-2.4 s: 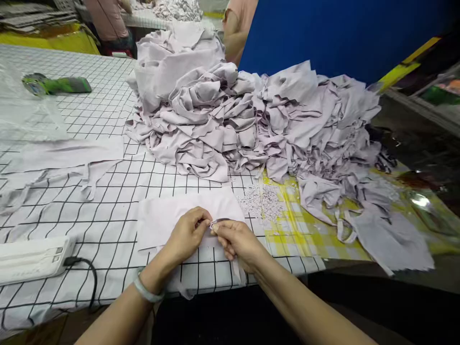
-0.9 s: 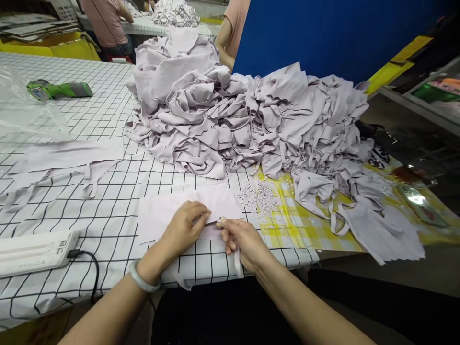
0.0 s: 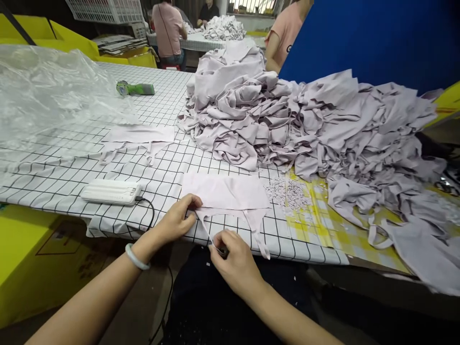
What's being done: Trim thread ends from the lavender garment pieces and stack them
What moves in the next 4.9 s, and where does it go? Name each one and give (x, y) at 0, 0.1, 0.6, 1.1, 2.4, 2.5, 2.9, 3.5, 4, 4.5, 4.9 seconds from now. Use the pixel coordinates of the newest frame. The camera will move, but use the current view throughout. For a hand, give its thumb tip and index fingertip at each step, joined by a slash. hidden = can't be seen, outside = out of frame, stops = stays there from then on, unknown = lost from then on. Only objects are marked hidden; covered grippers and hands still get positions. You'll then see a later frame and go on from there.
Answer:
lavender strapped garment piece: (224, 195) (223, 194) (220, 190) (222, 189) (222, 190) (222, 190) (221, 186) (222, 185) (222, 189) (219, 182) (154, 128)
left hand: (191, 215)/(201, 206) (192, 218)/(202, 207) (202, 209)/(212, 203) (201, 215)/(208, 221) (203, 200)/(208, 202) (203, 198)/(207, 200) (207, 194)/(210, 199) (207, 192)/(212, 197) (188, 179)/(182, 176) (175, 171)/(173, 174) (61, 87)/(70, 95)
right hand: (212, 242)/(215, 249) (212, 250)/(217, 253) (270, 217)/(252, 209) (244, 141)/(239, 145) (215, 204)/(213, 214) (211, 204)/(209, 214) (213, 195)/(211, 205) (211, 193)/(209, 201) (247, 201)/(247, 205) (262, 174)/(268, 171) (204, 97)/(210, 95)

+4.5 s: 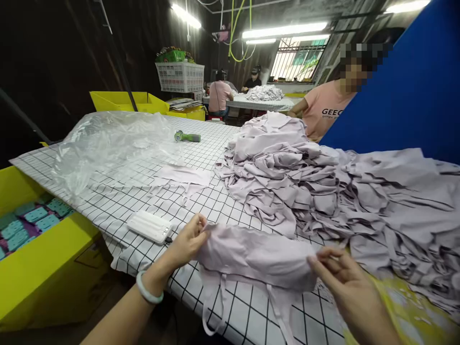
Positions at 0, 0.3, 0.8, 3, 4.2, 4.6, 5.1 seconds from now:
lavender strapped garment piece: (255, 257) (198, 184) (180, 176) hidden (185, 174) stops
lavender strapped garment piece: hidden hidden hidden outside outside outside (250, 256)
left hand: (211, 227)/(208, 228) (154, 158)/(155, 158) (166, 163)/(158, 163) unknown
right hand: (308, 256)/(316, 252) (252, 175)/(256, 169) (201, 170)/(203, 173) outside outside unknown

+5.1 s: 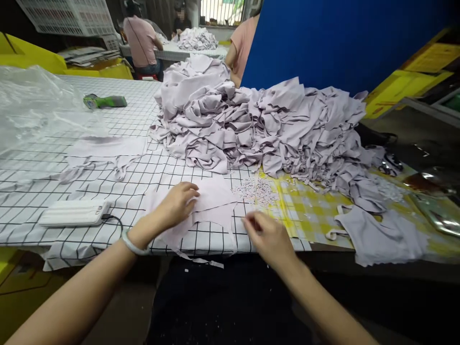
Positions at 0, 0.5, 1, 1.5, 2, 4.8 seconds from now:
lavender strapped garment piece: (195, 201) (198, 188) stops
lavender strapped garment piece: (381, 238) (381, 226) (409, 231) (375, 229) outside (414, 211)
left hand: (196, 197)/(201, 196) (271, 228)/(280, 230) (447, 252)/(434, 247) (374, 245)/(382, 246) outside unknown
right hand: (241, 217)/(241, 219) (362, 232)/(372, 230) (458, 241)/(451, 222) (353, 206)/(357, 196) outside outside

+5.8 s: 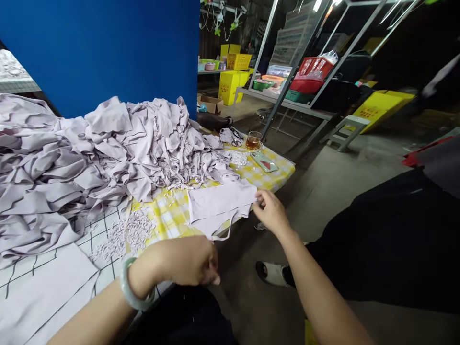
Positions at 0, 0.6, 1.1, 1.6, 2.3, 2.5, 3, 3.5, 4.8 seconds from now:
lavender strapped garment piece: (40, 297) (40, 297) (40, 297) outside outside outside outside outside (18, 343)
lavender strapped garment piece: (219, 205) (227, 204) (228, 208) stops
left hand: (225, 258)/(218, 262) (229, 212)/(224, 193) (77, 306)/(95, 287) outside/(83, 336) outside outside outside outside (28, 334)/(36, 330)
right hand: (255, 206)/(249, 199) (270, 195)/(268, 192) (142, 311)/(141, 293) outside (46, 289)/(71, 279) (28, 283)/(61, 275) outside outside (25, 342)/outside

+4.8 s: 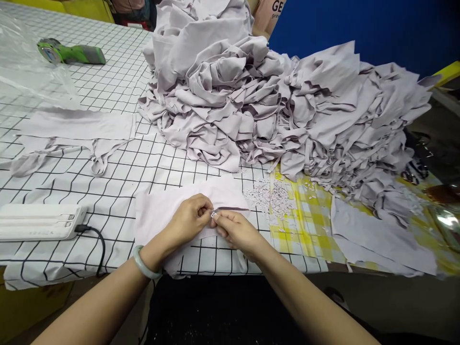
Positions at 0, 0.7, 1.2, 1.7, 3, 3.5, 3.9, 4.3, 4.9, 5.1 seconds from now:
lavender strapped garment piece: (185, 206) (185, 208) (189, 215) (188, 217) (189, 217) (189, 214) (189, 213) (193, 212) (189, 221) (188, 222)
left hand: (209, 211)/(213, 213) (215, 204)/(221, 206) (224, 214)/(230, 195) (227, 217)/(228, 192) (227, 217)/(229, 193) (227, 218)/(229, 194) (227, 218)/(229, 194) (222, 213)/(226, 194) (171, 290)/(177, 290) (174, 287)/(176, 288)
right hand: (214, 217)/(214, 226) (220, 213)/(219, 222) (257, 281)/(254, 269) (259, 278)/(258, 268) (260, 261)/(265, 265) (272, 230)/(275, 236) (273, 247)/(274, 250) (241, 287)/(238, 277) (192, 337)/outside (241, 282)/(234, 287)

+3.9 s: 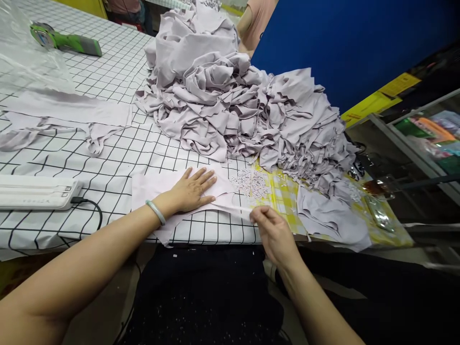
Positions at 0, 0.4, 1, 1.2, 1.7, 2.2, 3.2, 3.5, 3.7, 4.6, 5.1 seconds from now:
left hand: (214, 198)/(217, 180) (210, 191)/(214, 178) (164, 251)/(170, 251) (167, 248)/(169, 250) (168, 245)/(170, 248) (166, 243)/(169, 247) (166, 245)/(168, 249) (165, 245)/(168, 250) (164, 246)/(167, 251) (157, 190)/(153, 198) (167, 213)/(170, 216)
right hand: (251, 212)/(252, 217) (225, 250)/(223, 243) (183, 285)/(190, 299) (225, 234)/(220, 241) (167, 231)/(172, 241) (197, 178)/(196, 188) (166, 194)/(169, 195) (167, 195)/(169, 193) (168, 184)/(172, 183) (152, 195)/(153, 203) (168, 217)/(160, 212)

